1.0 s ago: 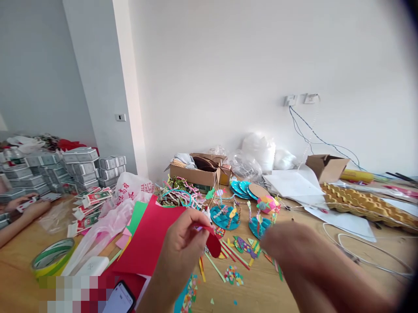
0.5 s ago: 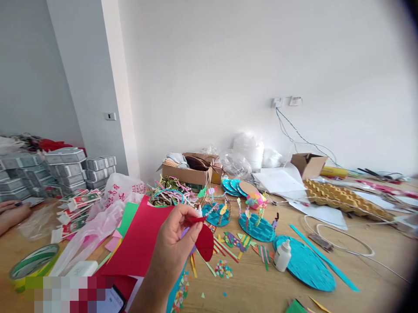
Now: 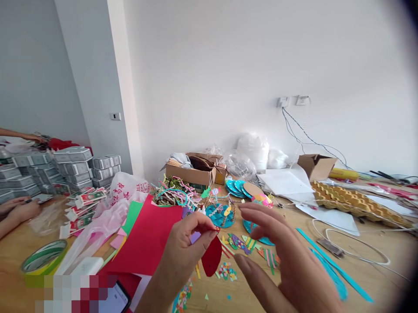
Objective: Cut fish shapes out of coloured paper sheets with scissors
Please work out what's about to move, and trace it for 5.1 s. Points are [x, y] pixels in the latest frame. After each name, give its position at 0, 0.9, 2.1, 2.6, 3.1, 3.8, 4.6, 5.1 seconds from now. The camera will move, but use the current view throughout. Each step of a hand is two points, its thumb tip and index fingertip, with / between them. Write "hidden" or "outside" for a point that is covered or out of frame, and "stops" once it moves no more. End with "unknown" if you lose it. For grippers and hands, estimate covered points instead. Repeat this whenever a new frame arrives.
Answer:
red paper fish cutout: [211, 253] [243, 222] [181, 221] [171, 220] [182, 221] [194, 226] [182, 221] [184, 221]
red-handled scissors: hidden hidden outside outside [275, 278] [242, 232] [220, 266] [218, 261]
left hand: [214, 231]/[214, 235] [217, 236]/[214, 217] [201, 212]/[197, 212] [193, 212]/[192, 211] [204, 215]/[203, 217] [217, 226]/[218, 230] [205, 215]/[204, 217] [208, 215]/[206, 217]
right hand: [238, 268]/[235, 233] [263, 215]/[261, 215] outside outside [253, 285]/[256, 283] [224, 229]/[231, 229] [205, 256]/[212, 272] [206, 253]/[212, 270]

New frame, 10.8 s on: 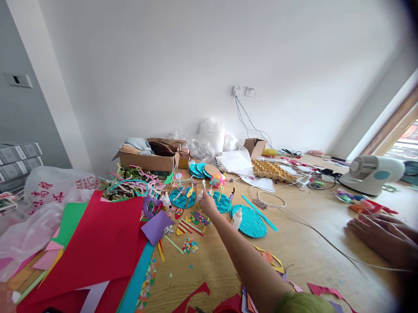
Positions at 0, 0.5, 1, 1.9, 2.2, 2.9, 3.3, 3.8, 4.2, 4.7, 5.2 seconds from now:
red paper fish cutout: hidden hidden hidden [122, 213] [120, 215] [153, 216] [164, 221] [144, 211] [132, 211] [135, 211] [138, 211]
red-handled scissors: hidden hidden outside outside outside [226, 231] [214, 225] [208, 247] [190, 257] [189, 253] [191, 251]

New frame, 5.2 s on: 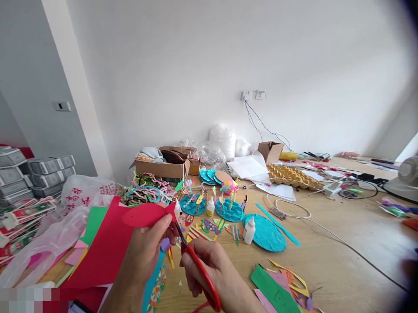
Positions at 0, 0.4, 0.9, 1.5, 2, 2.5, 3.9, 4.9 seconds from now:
red paper fish cutout: [146, 215] [148, 215] [151, 216] [150, 216] [150, 216] [150, 216] [155, 216] [155, 216]

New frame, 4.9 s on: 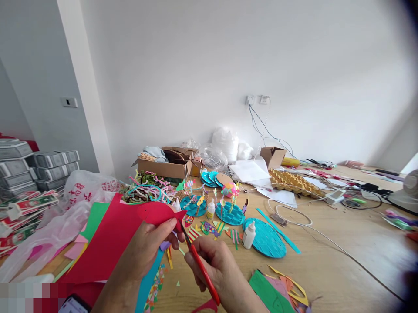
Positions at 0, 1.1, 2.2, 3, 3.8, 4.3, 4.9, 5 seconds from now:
red paper fish cutout: [159, 214] [144, 227] [154, 239] [166, 244] [177, 245] stops
red-handled scissors: [195, 253] [189, 262] [195, 262] [199, 253] stops
left hand: [178, 218]/[179, 229] [154, 223]/[158, 213] [171, 227]/[170, 232] [179, 217]/[175, 228] [183, 217]/[179, 232] stops
right hand: [178, 251]/[194, 269] [185, 260]/[199, 270] [185, 261]/[198, 266] [182, 254]/[193, 262] [189, 247]/[189, 262] [188, 247]/[188, 263] stops

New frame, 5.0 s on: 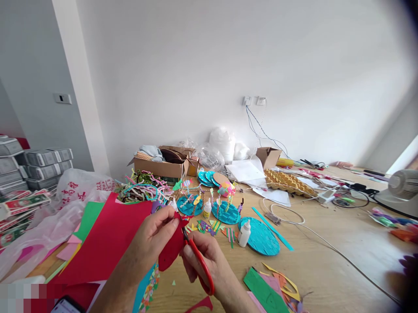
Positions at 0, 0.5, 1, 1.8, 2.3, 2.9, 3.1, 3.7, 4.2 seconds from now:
red paper fish cutout: [172, 246] [170, 247] [167, 247] [165, 248] [159, 249] [155, 252] [153, 253] [149, 257] [147, 259]
red-handled scissors: [194, 250] [194, 251] [193, 251] [193, 252] [192, 254] [191, 254] [191, 254] [190, 259] [191, 262]
left hand: [179, 216]/[173, 232] [178, 217]/[172, 233] [177, 216]/[169, 233] [176, 218]/[169, 233] [173, 218]/[165, 234] [172, 224]/[168, 237] [172, 224]/[170, 238] [171, 228]/[171, 244] [168, 233]/[158, 247]
right hand: [182, 244]/[187, 261] [181, 245]/[186, 263] [182, 245]/[187, 263] [180, 246]/[186, 263] [179, 247]/[185, 265] [175, 253]/[185, 267] [174, 255]/[184, 268] [174, 258]/[187, 269] [175, 262]/[192, 271]

